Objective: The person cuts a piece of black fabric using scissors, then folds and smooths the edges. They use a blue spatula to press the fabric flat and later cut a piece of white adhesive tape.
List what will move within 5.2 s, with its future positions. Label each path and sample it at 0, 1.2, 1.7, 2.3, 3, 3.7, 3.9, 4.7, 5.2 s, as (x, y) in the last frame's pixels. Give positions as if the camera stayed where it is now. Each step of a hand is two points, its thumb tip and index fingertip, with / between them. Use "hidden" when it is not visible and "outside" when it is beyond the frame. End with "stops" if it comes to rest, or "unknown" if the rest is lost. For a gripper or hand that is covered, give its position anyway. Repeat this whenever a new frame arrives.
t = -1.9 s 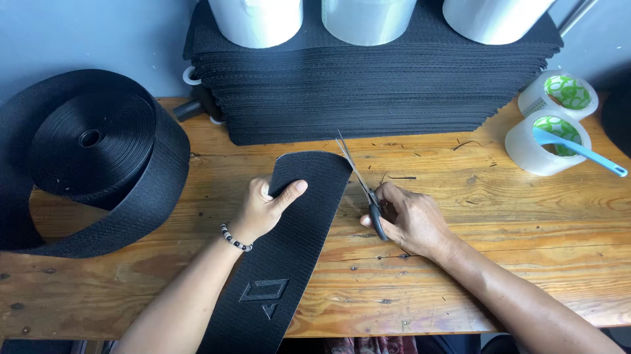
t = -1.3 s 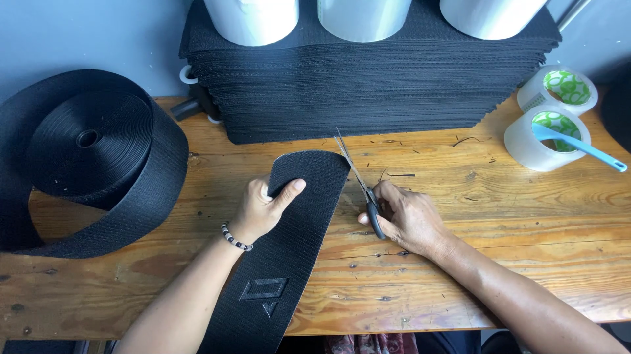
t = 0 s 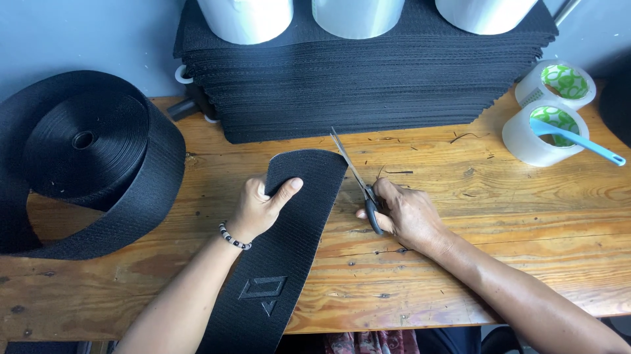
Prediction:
left hand: (296, 178)/(297, 182) (296, 181)/(293, 191) (297, 180)/(293, 194) (295, 185)/(295, 193) (295, 186)/(295, 191) (295, 188)/(297, 192) (296, 186)/(298, 190) (299, 185)/(293, 199) (300, 186)/(296, 198)

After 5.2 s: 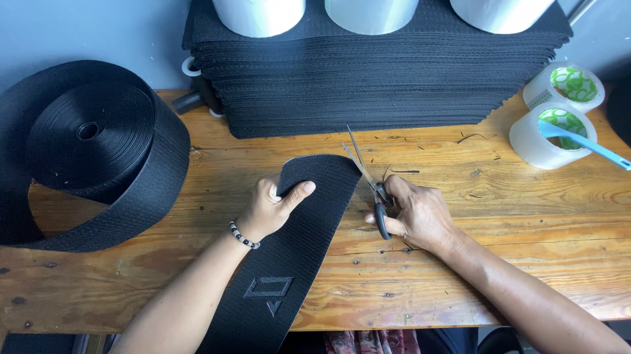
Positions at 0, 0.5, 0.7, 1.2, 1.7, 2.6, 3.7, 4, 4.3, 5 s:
black fabric strip with embossed logo: (275, 273) (275, 274) (275, 273) (275, 273) (275, 274) (275, 276) (305, 267) (298, 165) (297, 135) (278, 201)
black-handled scissors: (373, 187) (373, 186) (373, 186) (374, 184) (394, 167) (458, 172) stops
left hand: (308, 182)/(302, 194) (306, 184)/(301, 193) (304, 185)/(299, 193) (307, 181)/(300, 195) (312, 183)/(309, 193) (319, 184)/(315, 194) (369, 194)/(346, 200) (282, 49)/(283, 39) (217, 34)/(229, 25) (154, 190)/(172, 153)
right hand: (367, 219)/(389, 201) (368, 219)/(389, 202) (368, 218)/(389, 201) (370, 213)/(392, 199) (383, 196)/(398, 186) (486, 191)/(484, 168) (412, 151)/(399, 144) (477, 145)/(444, 83) (359, 199)/(352, 191) (365, 212)/(371, 201)

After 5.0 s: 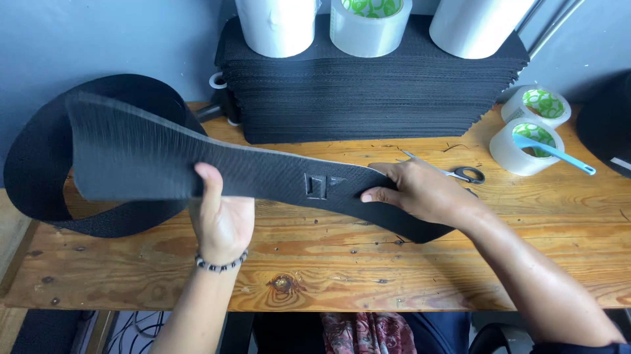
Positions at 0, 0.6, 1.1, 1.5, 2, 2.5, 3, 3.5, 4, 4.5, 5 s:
black fabric strip with embossed logo: (291, 182) (321, 223) (307, 228) (308, 237) (287, 233) (280, 232) (284, 225) (293, 217) (278, 208) (286, 212) (291, 213)
left hand: (196, 166)/(212, 138) (196, 252)/(201, 229) (193, 204)/(166, 171) (321, 212)/(309, 212) (291, 211)/(274, 219) (283, 212)/(268, 216) (293, 199)/(282, 194) (332, 192)/(308, 200) (334, 186)/(326, 177) (333, 183)/(323, 180) (331, 184)/(305, 191)
right hand: (361, 195)/(367, 189) (372, 225)/(383, 216) (353, 230)/(337, 215) (345, 230)/(342, 218) (402, 199)/(396, 192) (385, 199)/(392, 203) (392, 182)/(397, 184) (401, 178)/(410, 182) (399, 175)/(401, 174) (409, 172)/(412, 173) (411, 195)/(398, 179)

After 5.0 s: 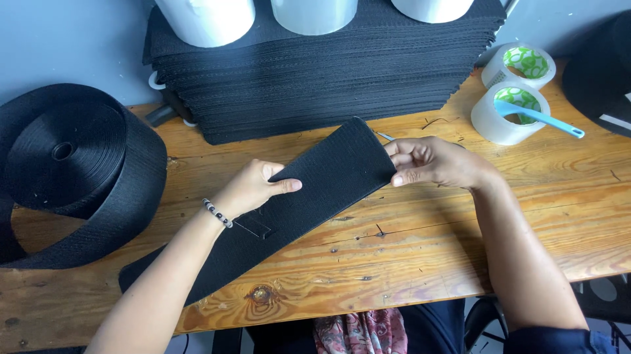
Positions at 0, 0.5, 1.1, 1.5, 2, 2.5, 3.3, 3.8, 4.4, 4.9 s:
black fabric strip with embossed logo: (261, 218) (261, 219) (261, 218) (261, 220) (263, 220) (263, 221) (264, 223) (265, 227) (267, 233) (269, 233)
left hand: (303, 180)/(275, 192) (302, 184)/(269, 189) (305, 177)/(270, 190) (304, 181)/(269, 190) (305, 182)/(273, 193) (305, 183)/(272, 192) (306, 186)/(273, 194) (306, 191)/(273, 198) (306, 196)/(275, 203) (310, 195)/(275, 202)
right hand: (389, 185)/(375, 168) (388, 192)/(372, 166) (387, 190)/(374, 174) (389, 186)/(378, 178) (388, 180)/(385, 184) (387, 184)/(386, 186) (389, 185)/(385, 188) (389, 163)/(386, 180) (368, 173)/(384, 186) (379, 171)/(402, 185)

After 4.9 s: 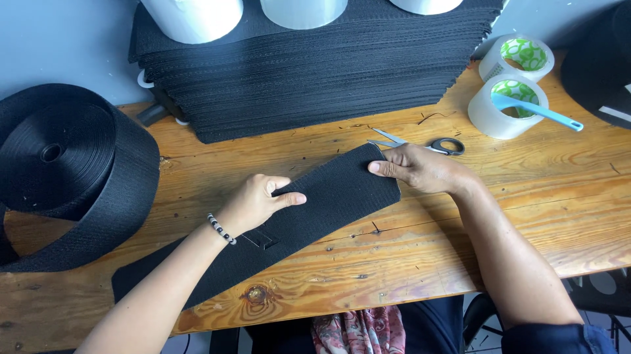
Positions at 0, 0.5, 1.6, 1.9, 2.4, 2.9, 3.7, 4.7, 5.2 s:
black fabric strip with embossed logo: (262, 233) (262, 238) (360, 149) (364, 151) (366, 152) (368, 150) (335, 161) (237, 250) (244, 249)
left hand: (304, 193)/(268, 201) (304, 199)/(269, 209) (220, 166)/(213, 176) (219, 165)/(217, 162) (219, 166)/(217, 169) (220, 160)/(219, 168) (187, 180)/(177, 178) (300, 206)/(291, 164) (323, 186)/(289, 195)
right hand: (373, 167)/(397, 181) (355, 172)/(375, 186) (505, 112)/(495, 112) (499, 118)/(486, 116) (495, 118)/(492, 130) (499, 119)/(487, 116) (474, 123)/(482, 138) (340, 186)/(348, 201) (332, 176)/(344, 192)

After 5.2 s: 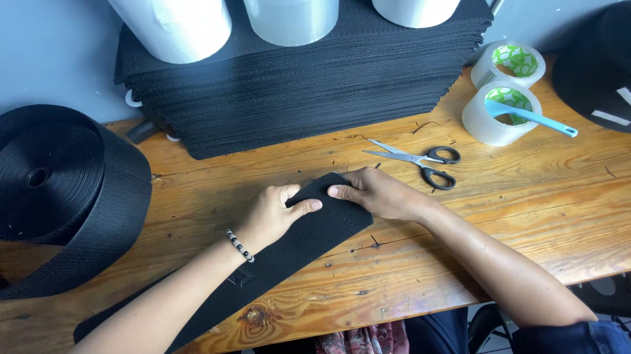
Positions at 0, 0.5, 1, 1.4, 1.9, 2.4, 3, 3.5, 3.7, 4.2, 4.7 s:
black fabric strip with embossed logo: (241, 269) (237, 275) (231, 273) (229, 275) (228, 276) (228, 274) (229, 272) (230, 274) (229, 275) (229, 277) (224, 278)
left hand: (319, 200)/(286, 210) (313, 192)/(286, 213) (314, 192)/(284, 208) (313, 191)/(288, 210) (309, 194)/(304, 181) (304, 192)/(309, 184) (306, 189)/(296, 203) (313, 190)/(287, 208) (311, 191)/(291, 209) (313, 187)/(306, 190) (309, 185)/(306, 199)
right hand: (329, 190)/(342, 206) (323, 196)/(339, 211) (326, 192)/(339, 211) (323, 193)/(333, 214) (330, 192)/(344, 209) (359, 163)/(356, 174) (345, 198)/(347, 206) (335, 185)/(338, 194) (331, 183)/(338, 192) (333, 187)/(339, 196) (331, 189)/(334, 199)

